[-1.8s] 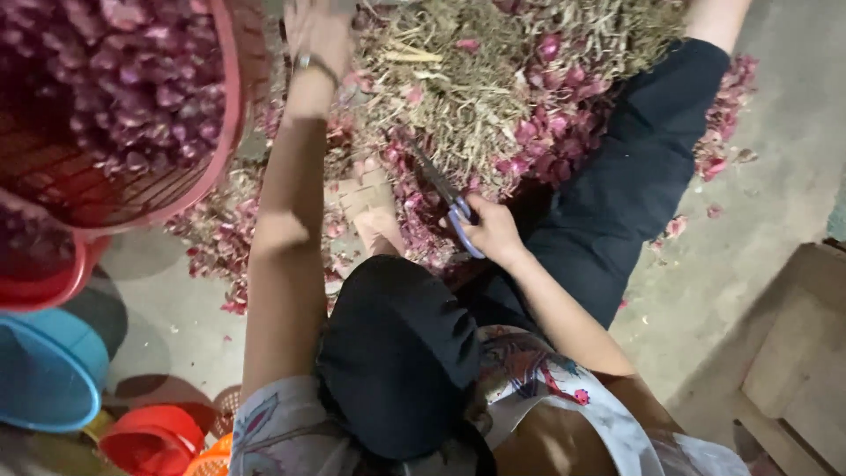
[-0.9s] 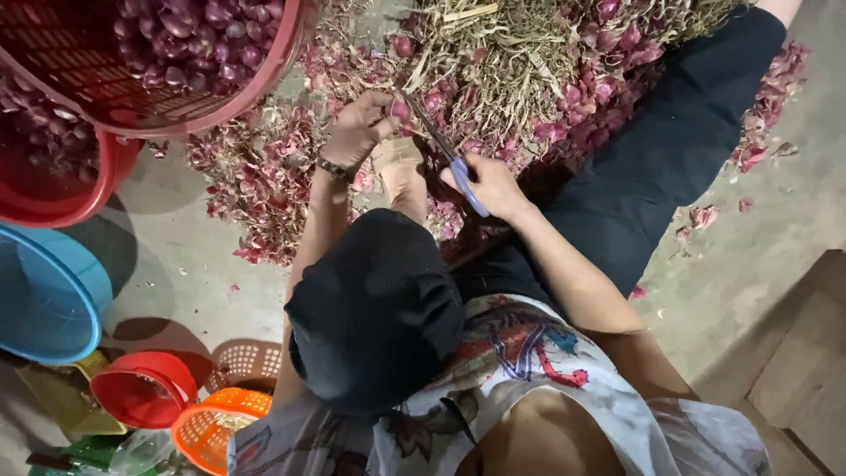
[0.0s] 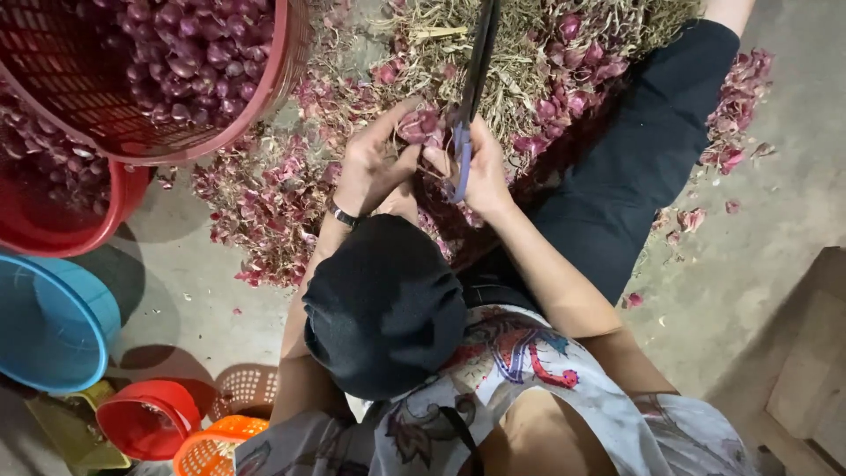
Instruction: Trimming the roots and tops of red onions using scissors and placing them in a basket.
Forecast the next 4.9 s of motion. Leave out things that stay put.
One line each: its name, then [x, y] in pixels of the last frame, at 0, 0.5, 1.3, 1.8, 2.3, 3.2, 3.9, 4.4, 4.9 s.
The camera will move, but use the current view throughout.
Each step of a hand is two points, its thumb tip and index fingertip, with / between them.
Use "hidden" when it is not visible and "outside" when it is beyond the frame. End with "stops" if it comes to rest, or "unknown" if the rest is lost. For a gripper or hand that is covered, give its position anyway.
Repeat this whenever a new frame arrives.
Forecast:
scissors with purple handles: [469, 103] [468, 126] [474, 84] [464, 93] [456, 99] [458, 70] [470, 149] stops
red onion cluster: [420, 127] [416, 128] [421, 115] [429, 121] [430, 130] [435, 112] [398, 70] [405, 76] [406, 78]
left hand: [411, 142]/[412, 95] [412, 143]/[413, 95] [411, 131]/[405, 83] [423, 136]/[421, 105] [432, 150]/[428, 117] [434, 134]/[426, 79] [406, 105]/[379, 38] [410, 107]/[383, 46] [402, 101]/[389, 50]
right hand: [424, 153]/[441, 127] [423, 157]/[442, 130] [422, 130]/[443, 104] [430, 135]/[448, 104] [440, 148]/[450, 124] [441, 115]/[452, 89] [471, 191]/[488, 154] [458, 191]/[492, 187] [459, 191]/[491, 186]

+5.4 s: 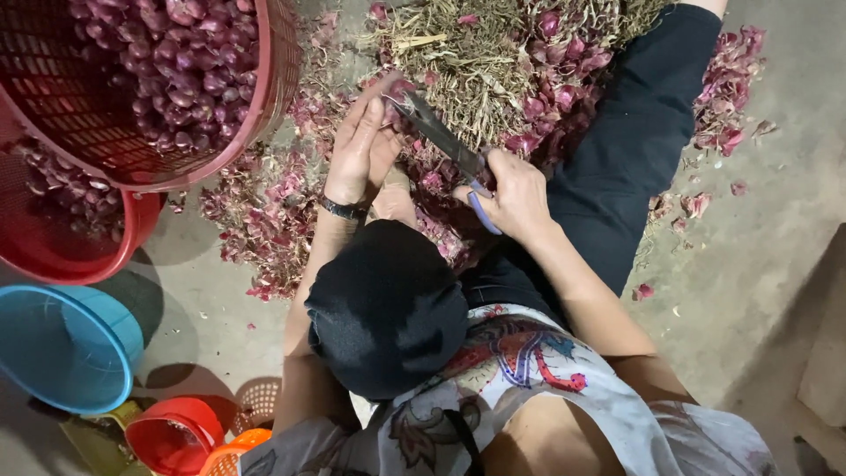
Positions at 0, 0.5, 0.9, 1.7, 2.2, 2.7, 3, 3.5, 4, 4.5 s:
scissors with purple handles: [463, 156] [461, 156] [439, 95] [490, 95] [455, 107] [477, 83] [484, 88] [465, 106] [492, 100] [499, 99]
red onion cluster: [397, 98] [396, 98] [421, 124] [417, 131] [429, 137] [433, 129] [436, 126] [434, 136] [452, 145] [452, 143]
left hand: [378, 105]/[393, 75] [389, 112]/[385, 72] [412, 130]/[426, 100] [422, 145]/[418, 101] [429, 138]/[431, 130] [408, 125]/[414, 113] [428, 136]/[431, 103] [428, 140]/[431, 117] [438, 143]/[443, 127] [437, 138]/[445, 133]
right hand: [458, 191]/[487, 168] [454, 192]/[487, 183] [425, 146]/[439, 115] [463, 128]/[473, 130] [434, 155]/[451, 114] [454, 124]/[450, 129] [451, 133]/[451, 131] [441, 159]/[449, 140] [453, 159]/[463, 132] [452, 155]/[465, 132]

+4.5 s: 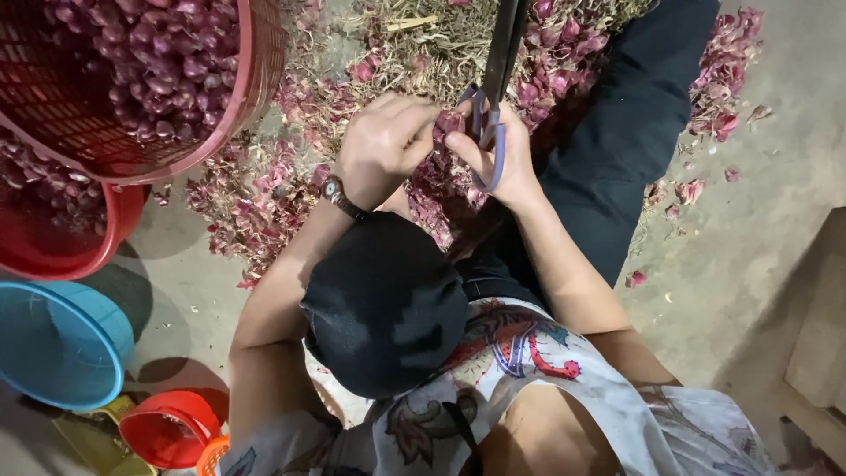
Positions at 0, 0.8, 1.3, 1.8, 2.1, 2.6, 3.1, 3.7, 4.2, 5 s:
scissors with purple handles: [494, 79] [514, 63] [507, 67] [488, 73] [482, 74] [444, 108] [489, 81] [465, 155] [464, 165] [470, 155]
red onion cluster: [447, 126] [440, 111] [442, 108] [423, 120] [423, 114] [414, 125] [429, 135] [382, 104] [386, 105] [394, 85]
left hand: [431, 121]/[439, 116] [407, 123]/[408, 118] [421, 127]/[420, 122] [388, 109]/[387, 93] [417, 133]/[411, 91] [425, 150]/[409, 94] [439, 162]/[432, 110] [390, 121]/[366, 74] [392, 126]/[376, 84] [400, 112]/[386, 57]
right hand: [446, 139]/[460, 114] [458, 122]/[461, 92] [442, 129]/[456, 92] [431, 136]/[444, 106] [428, 139]/[441, 114] [435, 141]/[446, 137] [444, 132]/[448, 124] [459, 198]/[480, 165] [460, 199]/[494, 182] [468, 192]/[489, 158]

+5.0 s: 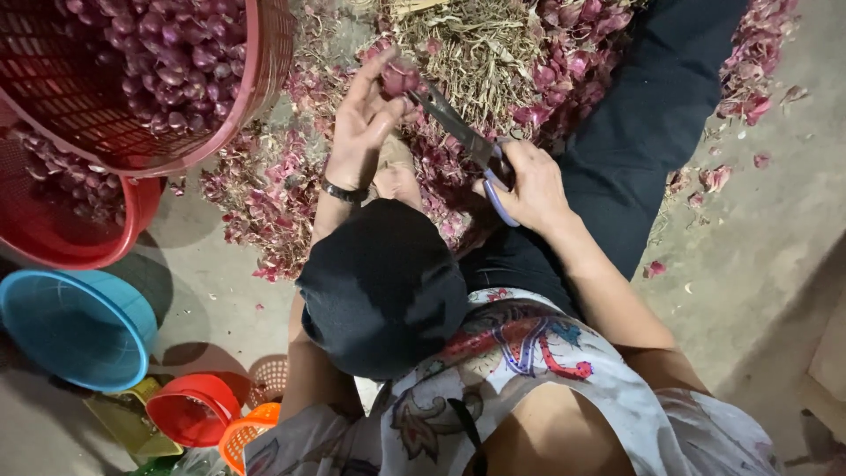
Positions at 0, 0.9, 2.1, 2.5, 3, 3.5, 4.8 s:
scissors with purple handles: [477, 148] [483, 143] [499, 122] [504, 120] [502, 168] [446, 146] [443, 136]
red onion cluster: [398, 78] [373, 103] hidden hidden hidden hidden hidden
left hand: [405, 106]/[389, 49] [372, 107]/[364, 81] [317, 102]/[320, 81] [270, 11]/outside [329, 3]/[350, 20] [382, 71]/[384, 58] [355, 95]/[357, 73]
right hand: [475, 186]/[497, 151] [477, 178]/[501, 170] [485, 154]/[509, 156] [491, 156]/[514, 156] [496, 134]/[503, 140] [442, 159]/[461, 167] [446, 174]/[469, 146]

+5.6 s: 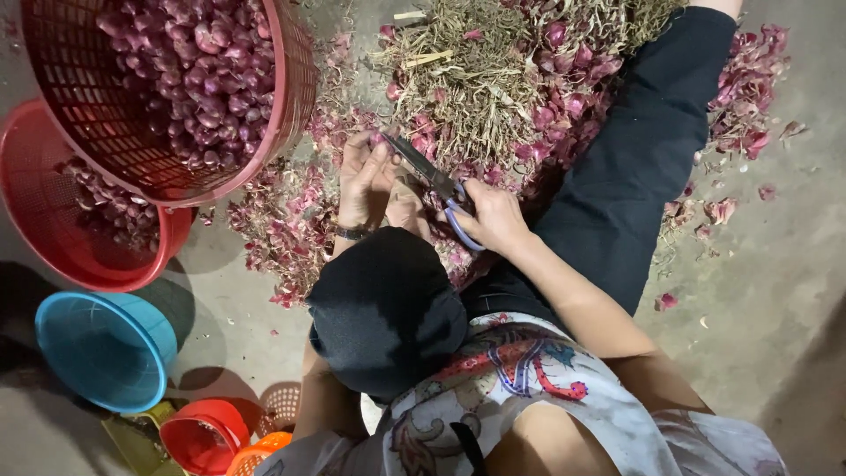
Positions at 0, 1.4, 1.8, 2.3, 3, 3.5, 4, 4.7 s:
scissors with purple handles: [442, 185] [472, 161] [481, 151] [480, 149] [488, 160] [475, 167] [467, 171] [471, 143]
left hand: [381, 146]/[372, 133] [391, 118]/[393, 115] [427, 144]/[419, 117] [416, 127]/[412, 112] [370, 134]/[372, 106] [433, 146]/[424, 112] [394, 116]/[397, 107] [400, 114]/[388, 95]
right hand: [446, 215]/[466, 201] [474, 185]/[489, 184] [482, 177]/[494, 178] [477, 169]/[495, 173] [475, 168]/[482, 184] [471, 187]/[484, 189] [470, 192]/[480, 186] [471, 158]/[481, 163]

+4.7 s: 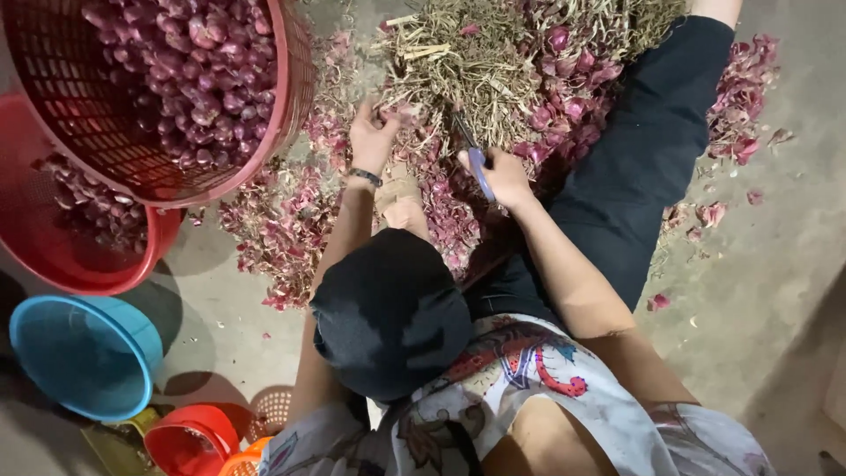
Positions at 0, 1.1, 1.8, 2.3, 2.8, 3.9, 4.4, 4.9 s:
scissors with purple handles: [469, 145] [460, 172] [454, 104] [475, 93] [483, 101] [481, 110] [501, 100] [516, 99]
red onion with loose skin: hidden [391, 134] [420, 140] [430, 141] [442, 150] [445, 155] [442, 173] [447, 166]
left hand: [399, 115]/[388, 96] [402, 139]/[387, 125] [422, 150]/[411, 124] [407, 133]/[400, 115] [427, 155]/[443, 140] [430, 158]/[436, 151] [432, 160]/[431, 162] [403, 123]/[406, 92]
right hand: [469, 160]/[479, 166] [456, 190]/[471, 196] [429, 160]/[441, 144] [431, 158]/[446, 128] [445, 165]/[454, 130] [446, 170]/[453, 143] [454, 165]/[461, 142] [455, 170]/[458, 140]

